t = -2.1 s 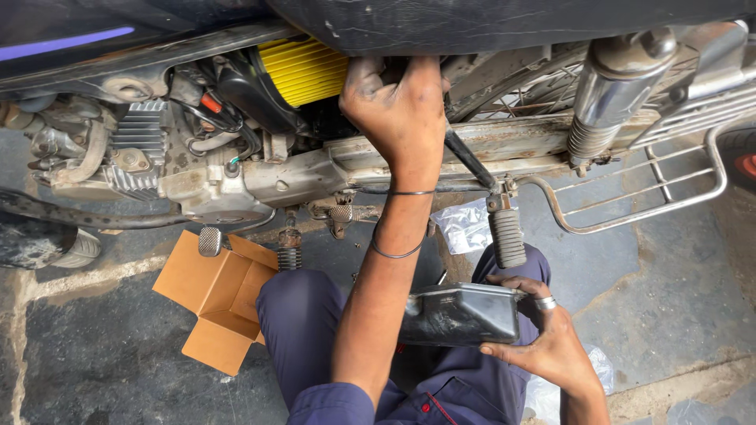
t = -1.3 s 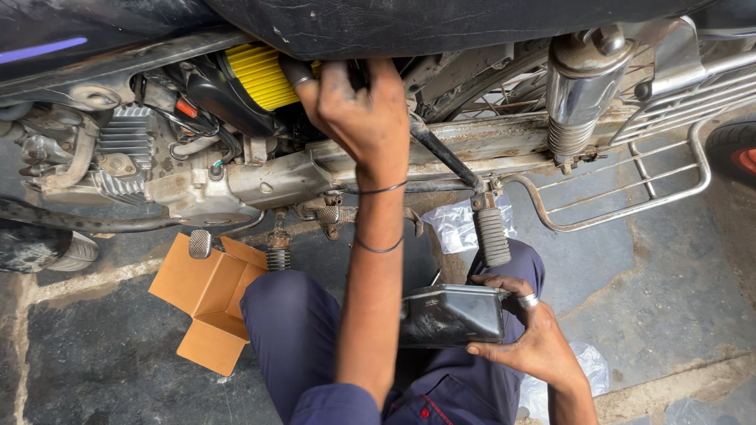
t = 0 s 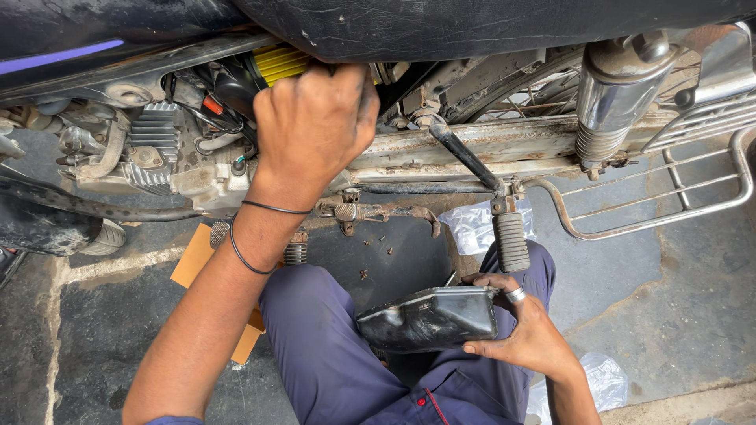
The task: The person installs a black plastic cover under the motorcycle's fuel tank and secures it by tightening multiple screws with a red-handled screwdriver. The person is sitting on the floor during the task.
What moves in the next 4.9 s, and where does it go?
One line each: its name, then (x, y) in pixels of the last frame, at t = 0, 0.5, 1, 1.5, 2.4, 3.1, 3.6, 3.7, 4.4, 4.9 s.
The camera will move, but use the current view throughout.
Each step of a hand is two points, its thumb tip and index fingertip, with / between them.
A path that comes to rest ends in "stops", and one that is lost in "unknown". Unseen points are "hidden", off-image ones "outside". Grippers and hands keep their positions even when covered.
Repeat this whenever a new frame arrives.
black plastic cover: (428, 320) (423, 330) (426, 328) (425, 325) (430, 329) (331, 156) (330, 115) (328, 112) (328, 102) (317, 103)
left hand: (367, 89)/(353, 84) (378, 89)/(374, 63) (370, 100)/(381, 47) (367, 80)/(381, 76) (290, 205)/(268, 236) (291, 214)/(249, 174) (294, 171)/(240, 135) (294, 166)/(237, 125) (286, 154)/(232, 108) (278, 145)/(228, 104)
right hand: (464, 351)/(476, 284) (459, 361)/(470, 294) (462, 360)/(475, 291) (461, 356)/(471, 287) (471, 361)/(479, 291) (395, 213)/(434, 99) (401, 159)/(443, 73) (397, 155)/(450, 67) (368, 145)/(458, 57) (370, 144)/(432, 61)

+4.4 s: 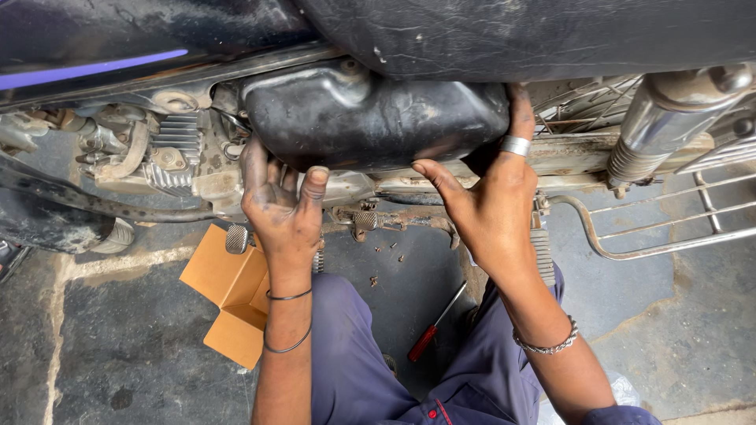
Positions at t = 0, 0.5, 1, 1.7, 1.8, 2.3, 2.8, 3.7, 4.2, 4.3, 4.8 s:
left hand: (329, 167)/(272, 117) (323, 157)/(268, 112) (324, 158)/(270, 115) (333, 152)/(267, 111) (323, 151)/(264, 111) (335, 144)/(262, 113) (336, 145)/(274, 113) (382, 153)/(247, 121) (388, 150)/(262, 109) (386, 156)/(252, 116) (396, 154)/(251, 122)
right hand: (413, 160)/(518, 76) (414, 159)/(494, 80) (420, 156)/(500, 74) (422, 159)/(496, 82) (418, 161)/(492, 81) (422, 160)/(492, 79) (416, 157)/(496, 72) (376, 263)/(414, 244) (371, 208)/(421, 190) (374, 216)/(423, 192) (411, 407)/(436, 362)

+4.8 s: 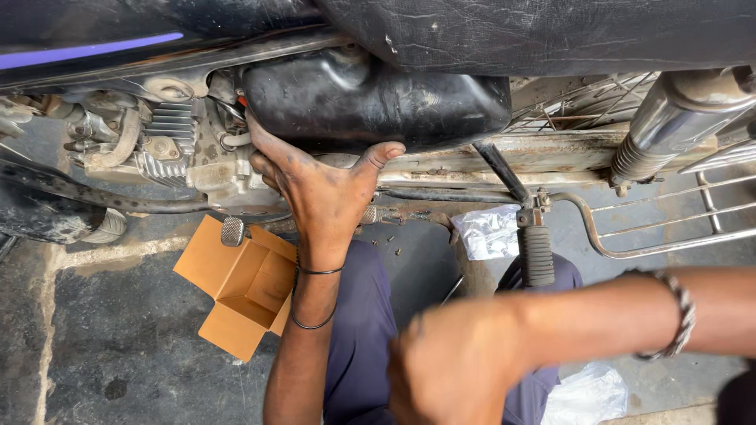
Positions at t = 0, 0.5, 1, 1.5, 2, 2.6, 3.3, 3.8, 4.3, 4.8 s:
red-handled screwdriver: (452, 290) (452, 290) (452, 290) (452, 290) (452, 290) (452, 290) (452, 290) (452, 290) (452, 290) (426, 308)
left hand: (400, 149)/(249, 112) (400, 145)/(251, 106) (399, 146)/(250, 102) (399, 147)/(250, 106) (397, 152)/(258, 102) (398, 148)/(268, 100) (397, 151)/(264, 102) (397, 148)/(256, 97) (398, 149)/(256, 122) (396, 152)/(255, 123)
right hand: (416, 410)/(442, 366) (424, 399)/(432, 358) (421, 217)/(442, 199) (487, 151)/(544, 109) (491, 134)/(505, 108) (494, 136)/(509, 114) (496, 135)/(510, 106) (493, 129)/(502, 100) (427, 290)/(427, 289) (404, 318)/(419, 309)

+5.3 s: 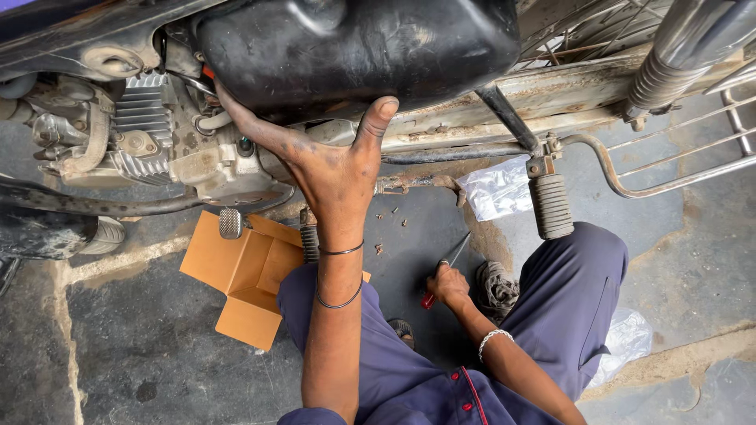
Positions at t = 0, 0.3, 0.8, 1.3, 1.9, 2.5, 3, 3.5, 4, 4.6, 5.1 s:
black plastic cover: (354, 52) (353, 52) (356, 63) hidden hidden (353, 94) (362, 104) (367, 104) (369, 106) stops
red-handled screwdriver: (441, 279) (447, 275) (517, 291) (515, 266) (518, 268) (440, 256) (420, 277) (424, 289) (420, 284) (414, 279) (415, 280)
small metal screw: hidden hidden (457, 205) (477, 108) (476, 87) hidden hidden hidden hidden hidden hidden
left hand: (394, 110)/(225, 97) (395, 108)/(226, 106) (394, 107)/(235, 119) unknown
right hand: (423, 275)/(439, 268) (430, 266)/(443, 259) (518, 296)/(503, 306) (543, 281)/(498, 284) (542, 280)/(506, 284) (429, 252)/(432, 245) (397, 252)/(397, 242) (407, 273)/(409, 273) (397, 266)/(403, 266) (388, 260)/(401, 235) (392, 264)/(402, 251)

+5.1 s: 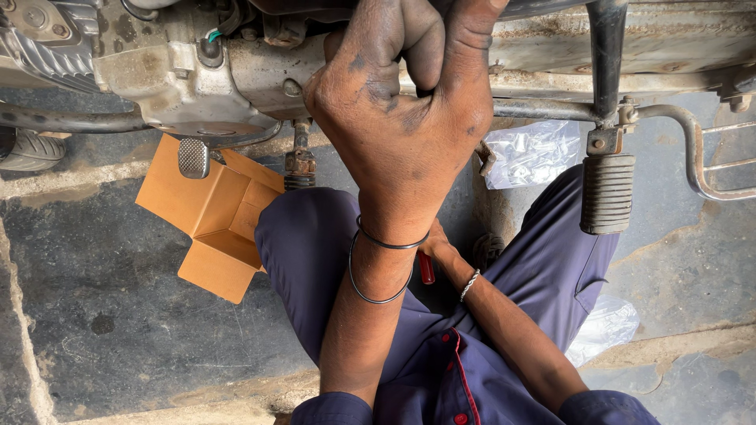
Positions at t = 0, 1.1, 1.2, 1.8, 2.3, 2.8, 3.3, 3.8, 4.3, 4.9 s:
black plastic cover: (439, 7) (439, 7) (442, 9) outside outside outside outside outside outside outside
left hand: outside/(448, 75) outside/(451, 78) outside/(454, 75) outside/(466, 62) outside/(449, 88) outside/(448, 91) outside/(440, 96) outside/(441, 91) stops
right hand: (388, 228)/(400, 213) (408, 221)/(416, 211) (407, 215)/(410, 201) (406, 176)/(412, 161) (410, 172)/(418, 156) (401, 176)/(411, 158) (396, 178)/(408, 158) (403, 169)/(416, 149) (409, 162)/(412, 140) (407, 164)/(420, 135)

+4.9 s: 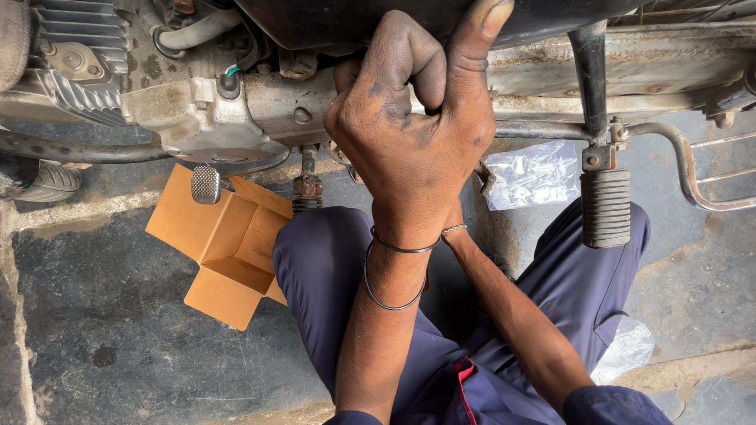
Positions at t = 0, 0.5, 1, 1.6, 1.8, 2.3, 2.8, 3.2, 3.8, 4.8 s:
black plastic cover: (435, 17) (435, 20) (440, 29) (434, 16) (432, 15) (434, 16) (432, 14) (429, 18) (425, 14) outside
left hand: (500, 1)/(440, 107) (492, 8)/(440, 107) (489, 6)/(459, 65) (498, 2)/(441, 107) (495, 10)/(441, 102) (491, 14)/(438, 100) (487, 13)/(434, 103) (484, 13)/(433, 100) (491, 16)/(432, 103) (485, 4)/(428, 109)
right hand: (410, 186)/(422, 159) (419, 189)/(420, 178) (408, 212)/(411, 195) (386, 226)/(391, 199) (390, 228)/(393, 205) (399, 222)/(403, 212) (417, 220)/(428, 205) (415, 221)/(428, 204) (419, 227)/(416, 219) (537, 230)/(541, 244)

